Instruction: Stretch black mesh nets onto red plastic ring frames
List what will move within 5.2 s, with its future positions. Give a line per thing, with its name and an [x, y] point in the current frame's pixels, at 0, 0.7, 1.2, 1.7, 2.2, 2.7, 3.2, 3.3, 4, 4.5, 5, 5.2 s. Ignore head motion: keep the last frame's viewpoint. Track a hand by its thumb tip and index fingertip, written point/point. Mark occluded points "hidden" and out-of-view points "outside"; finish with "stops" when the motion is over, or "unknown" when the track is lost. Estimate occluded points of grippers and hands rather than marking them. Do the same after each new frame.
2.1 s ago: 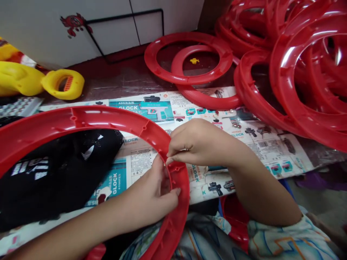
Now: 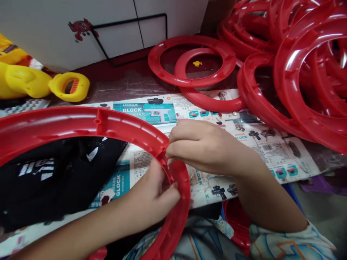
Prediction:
red plastic ring frame: [129, 129] [135, 132] [138, 133] [132, 125] [134, 127] [132, 133] [133, 134] [134, 137] [130, 137] [131, 132] [135, 134] [136, 133]
left hand: [181, 179]/[179, 165] [189, 191]/[190, 173] [182, 165]/[175, 155] [178, 189]/[185, 174] [186, 196]/[192, 175] [176, 170]/[174, 159] [184, 189]/[187, 172] [183, 193]/[189, 181] [184, 174]/[174, 165] [186, 194]/[188, 179] [190, 196]/[191, 177] [195, 195]/[193, 182]
right hand: [171, 149]/[169, 156] [173, 155]/[176, 162] [167, 153]/[177, 153] [178, 155]/[176, 165] [174, 160]/[178, 168] [174, 156]/[178, 163] [175, 157]/[178, 167] [175, 159]/[179, 167] [167, 160]/[179, 159] [178, 153]/[179, 164] stops

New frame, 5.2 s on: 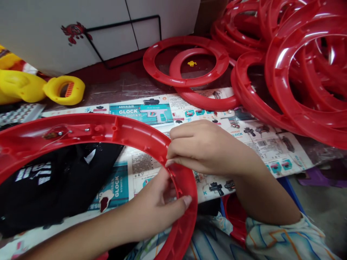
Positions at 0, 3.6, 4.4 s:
left hand: [192, 192]/[190, 179] [177, 188]/[180, 170] [185, 173]/[180, 163]
right hand: [172, 150]/[174, 160] [168, 159]/[170, 164] [162, 153]/[172, 152]

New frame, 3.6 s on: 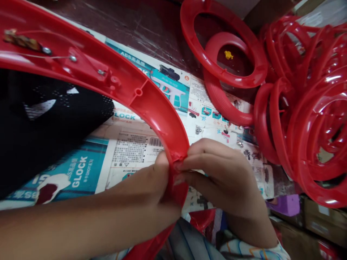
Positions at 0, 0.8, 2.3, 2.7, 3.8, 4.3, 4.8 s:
red plastic ring frame: [141, 97] [149, 106] [152, 118] [156, 118] [156, 129] [154, 130] [151, 113]
left hand: [171, 199]/[178, 177] [191, 189]/[183, 170] [181, 208]/[181, 169] [189, 165]/[176, 154] [193, 214]/[193, 185] [186, 180]/[178, 167] [177, 217]/[185, 191]
right hand: [180, 168]/[181, 176] [180, 160]/[186, 159] [182, 147]/[181, 153] [185, 146]/[185, 149] [202, 172]/[189, 173] [204, 170]/[191, 163] [208, 190]/[187, 190]

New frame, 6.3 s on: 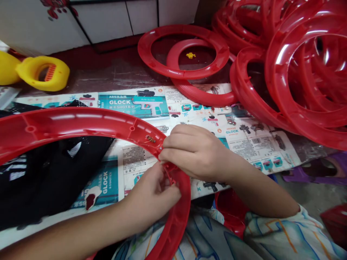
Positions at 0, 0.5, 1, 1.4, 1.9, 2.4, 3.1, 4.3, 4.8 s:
red plastic ring frame: [130, 129] [124, 127] [127, 127] [119, 125] outside [120, 188] outside outside [157, 222]
black mesh net with white logo: [41, 176] [41, 176] [41, 176] [41, 176] [41, 176] outside hidden outside outside
left hand: [182, 186]/[178, 177] [171, 161]/[168, 152] [176, 164]/[173, 154] [175, 162]/[174, 154] [178, 150]/[187, 140] outside/[15, 154] unknown
right hand: [166, 153]/[165, 157] [169, 161]/[176, 163] [167, 154]/[167, 158] [170, 162]/[168, 162] [178, 143]/[177, 108] [206, 77]/[202, 104] [177, 132]/[164, 146] unknown

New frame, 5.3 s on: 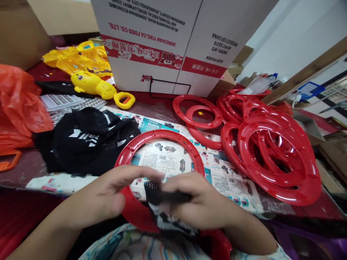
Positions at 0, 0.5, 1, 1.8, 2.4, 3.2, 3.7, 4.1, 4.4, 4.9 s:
red plastic ring frame: [140, 214] [140, 214] [148, 198] [146, 194] [145, 198] [144, 198] [144, 200] [143, 200] [141, 203] [142, 206]
black mesh net with white logo: [171, 208] [165, 177] [157, 172] [157, 174] [158, 173] [159, 174] [159, 174] [158, 174] stops
left hand: [138, 196]/[158, 174] [155, 145]/[154, 148] [150, 133]/[147, 137] [149, 133]/[145, 138] [149, 133]/[145, 138] [153, 137]/[159, 134] [152, 138]/[158, 136] [153, 142]/[161, 136] [153, 144]/[162, 137] [153, 146]/[161, 137]
right hand: [161, 211]/[159, 214] [157, 141]/[157, 141] [151, 136]/[157, 144] [153, 135]/[160, 143] [153, 135]/[160, 143] [163, 133]/[165, 139] [162, 134]/[166, 140] [169, 135]/[170, 140] stops

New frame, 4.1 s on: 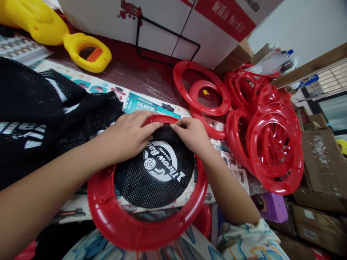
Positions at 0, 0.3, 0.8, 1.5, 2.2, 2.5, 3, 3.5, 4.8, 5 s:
red plastic ring frame: [145, 235] [142, 238] [143, 238] [153, 244] [111, 194] [109, 194] [103, 203] [110, 196] [103, 199] [105, 200]
black mesh net with white logo: [155, 168] [154, 170] [155, 170] [156, 172] [157, 170] [156, 171] [154, 173] [155, 176] stops
left hand: [150, 134]/[160, 124] [150, 137]/[161, 125] [149, 138]/[160, 125] [161, 130]/[151, 130] [172, 127]/[166, 130] [171, 127]/[165, 130] [163, 131]/[158, 134] [168, 136]/[170, 141] [166, 138]/[166, 138] [162, 136]/[162, 133]
right hand: [171, 124]/[172, 130] [172, 124]/[172, 130] [171, 121]/[171, 127] [175, 131]/[172, 134] [179, 134]/[171, 131] [178, 134]/[170, 132] [175, 142]/[170, 140] [178, 140]/[171, 142] [176, 140]/[174, 143] [181, 142]/[177, 140]

